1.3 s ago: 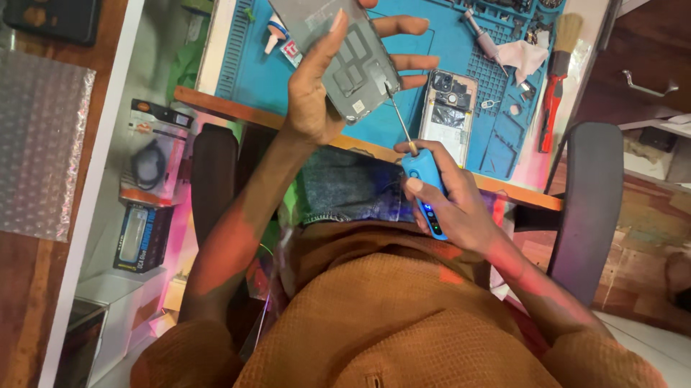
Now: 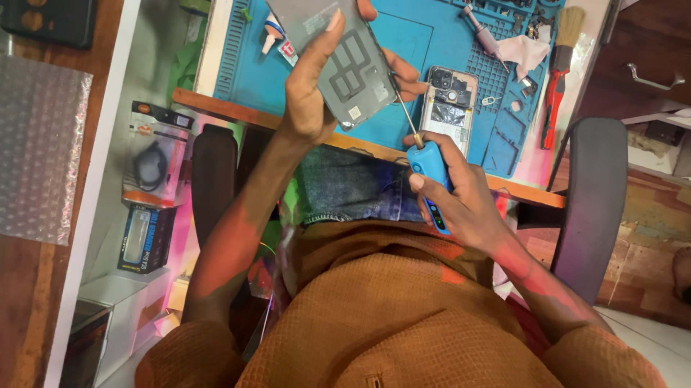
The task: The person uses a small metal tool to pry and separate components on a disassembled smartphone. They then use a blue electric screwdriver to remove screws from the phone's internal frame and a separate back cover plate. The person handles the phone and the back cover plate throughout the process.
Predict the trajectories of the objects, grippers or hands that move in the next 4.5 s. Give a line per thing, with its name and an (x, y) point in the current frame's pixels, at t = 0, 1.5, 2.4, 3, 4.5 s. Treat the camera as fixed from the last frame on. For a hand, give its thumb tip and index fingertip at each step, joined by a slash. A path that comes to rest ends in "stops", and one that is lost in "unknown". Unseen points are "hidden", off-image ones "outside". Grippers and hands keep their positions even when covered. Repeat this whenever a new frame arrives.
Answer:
gray phone back cover: (337, 51) (385, 66) (384, 64) (397, 77) (413, 97)
blue electric screwdriver: (430, 177) (454, 158) (448, 160) (455, 156) (491, 143)
left hand: (328, 21)/(369, 23) (404, 80)/(441, 68) (400, 74)/(439, 61) (415, 93)/(450, 68) (420, 118)/(449, 69)
right hand: (411, 176)/(407, 143) (433, 158)/(445, 116) (428, 162)/(442, 118) (434, 155)/(447, 115) (471, 133)/(490, 93)

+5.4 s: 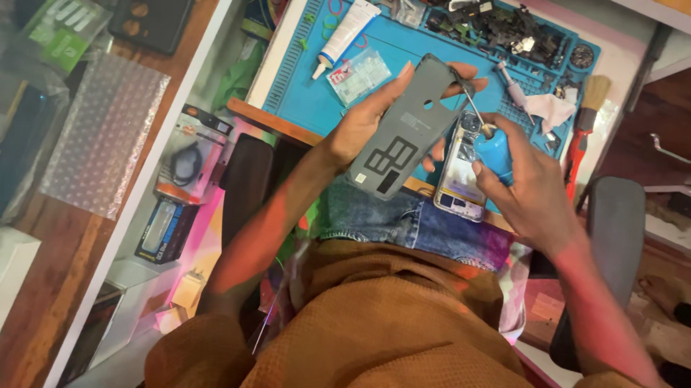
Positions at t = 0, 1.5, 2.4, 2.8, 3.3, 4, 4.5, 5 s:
gray phone back cover: (410, 127) (414, 122) (417, 120) (417, 129) (418, 138) (420, 163) (406, 93) (369, 66)
blue electric screwdriver: (494, 157) (480, 158) (483, 159) (483, 159) (480, 158) (514, 162) (467, 177) (450, 189)
left hand: (400, 61)/(465, 69) (402, 62)/(463, 60) (401, 65)/(460, 59) (407, 67)/(466, 64) (418, 77)/(473, 85) (412, 80)/(474, 79) (435, 109)/(458, 95) (373, 54)/(414, 71)
right hand: (473, 168)/(486, 119) (462, 167)/(471, 128) (464, 165)/(473, 128) (464, 164)/(474, 126) (462, 166)/(471, 126) (490, 152)/(512, 115) (441, 180)/(450, 146) (434, 194)/(430, 162)

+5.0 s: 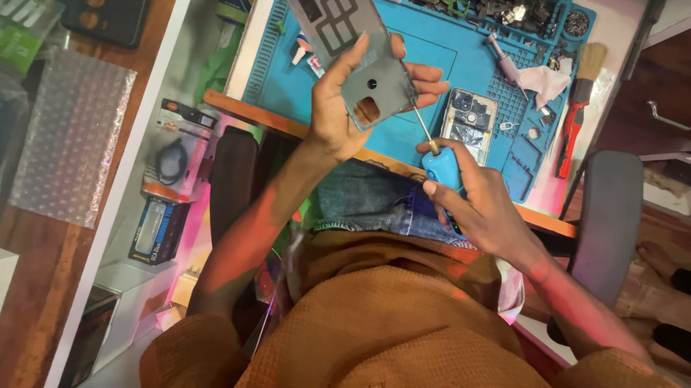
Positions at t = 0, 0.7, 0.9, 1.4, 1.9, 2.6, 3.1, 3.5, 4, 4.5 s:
gray phone back cover: (352, 52) (368, 56) (373, 60) (383, 64) (387, 64) (397, 67) (412, 72) (420, 76) (429, 81) (441, 90)
blue electric screwdriver: (443, 178) (453, 170) (457, 166) (460, 162) (464, 157) (471, 151) (476, 148) (481, 145) (485, 142) (491, 139)
left hand: (356, 39)/(400, 55) (376, 47)/(428, 67) (384, 49)/(435, 71) (396, 59)/(439, 78) (402, 62)/(441, 74) (417, 77)/(450, 80) (427, 91)/(458, 90) (434, 100)/(467, 90) (442, 107)/(476, 86) (448, 119)/(474, 90)
right hand: (427, 184)/(421, 151) (432, 175)/(431, 144) (438, 172)/(436, 140) (442, 166)/(446, 131) (445, 163)/(455, 124) (451, 158)/(463, 121) (459, 156)/(468, 113) (464, 152)/(475, 107) (465, 149)/(481, 109) (469, 147)/(488, 101)

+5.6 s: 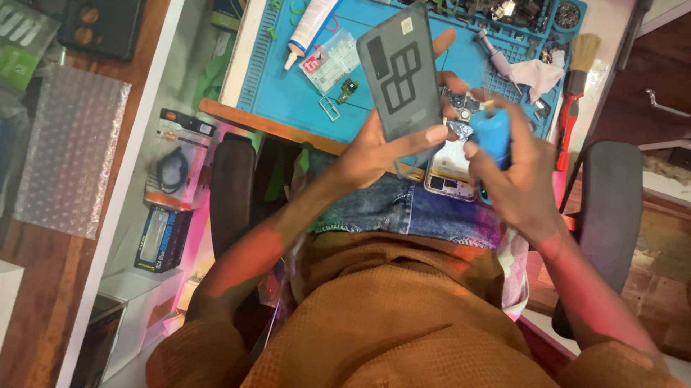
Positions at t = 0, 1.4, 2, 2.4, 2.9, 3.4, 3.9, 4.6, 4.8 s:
gray phone back cover: (404, 92) (426, 108) (434, 120) (434, 120) (433, 122) (431, 119) (436, 122) (441, 132) (437, 128)
blue electric screwdriver: (491, 140) (477, 138) (483, 135) (491, 131) (483, 139) (473, 143) (471, 145) (497, 133) (474, 145)
left hand: (436, 132)/(440, 45) (437, 113)/(466, 89) (439, 126)/(459, 95) (435, 122)/(460, 91) (441, 125)/(468, 85) (435, 122)/(452, 102) (436, 125)/(454, 105) (447, 137)/(464, 108) (440, 131)/(459, 87)
right hand: (471, 144)/(480, 97) (455, 146)/(474, 100) (462, 142)/(478, 100) (467, 140)/(484, 96) (460, 146)/(477, 105) (452, 154)/(464, 115) (454, 153)/(463, 119) (473, 138)/(493, 96) (456, 154)/(470, 108)

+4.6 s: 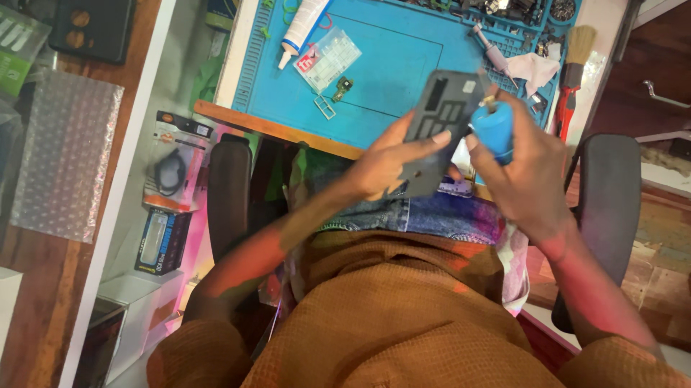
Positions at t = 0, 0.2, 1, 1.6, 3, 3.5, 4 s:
gray phone back cover: (437, 131) (433, 128) (384, 106) stops
blue electric screwdriver: (493, 131) (471, 144) (473, 168) (449, 183) (470, 215) (447, 231) (492, 186)
left hand: (443, 137)/(461, 108) (436, 131)/(455, 87) (399, 99)/(377, 33) (426, 125)/(449, 136) (447, 130)/(472, 129) (406, 131)/(434, 119) (341, 134)/(357, 128)
right hand: (469, 137)/(488, 95) (452, 154)/(465, 107) (465, 155)/(452, 111) (442, 179)/(439, 130) (474, 166)/(446, 189) (435, 195)/(417, 196) (502, 131)/(478, 149)

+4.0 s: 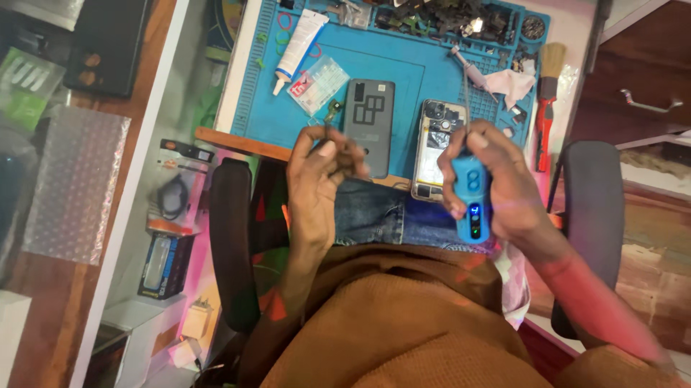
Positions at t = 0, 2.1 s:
left hand: (324, 147)/(339, 141) (383, 183)/(388, 178)
right hand: (476, 135)/(456, 154) (454, 9)/outside

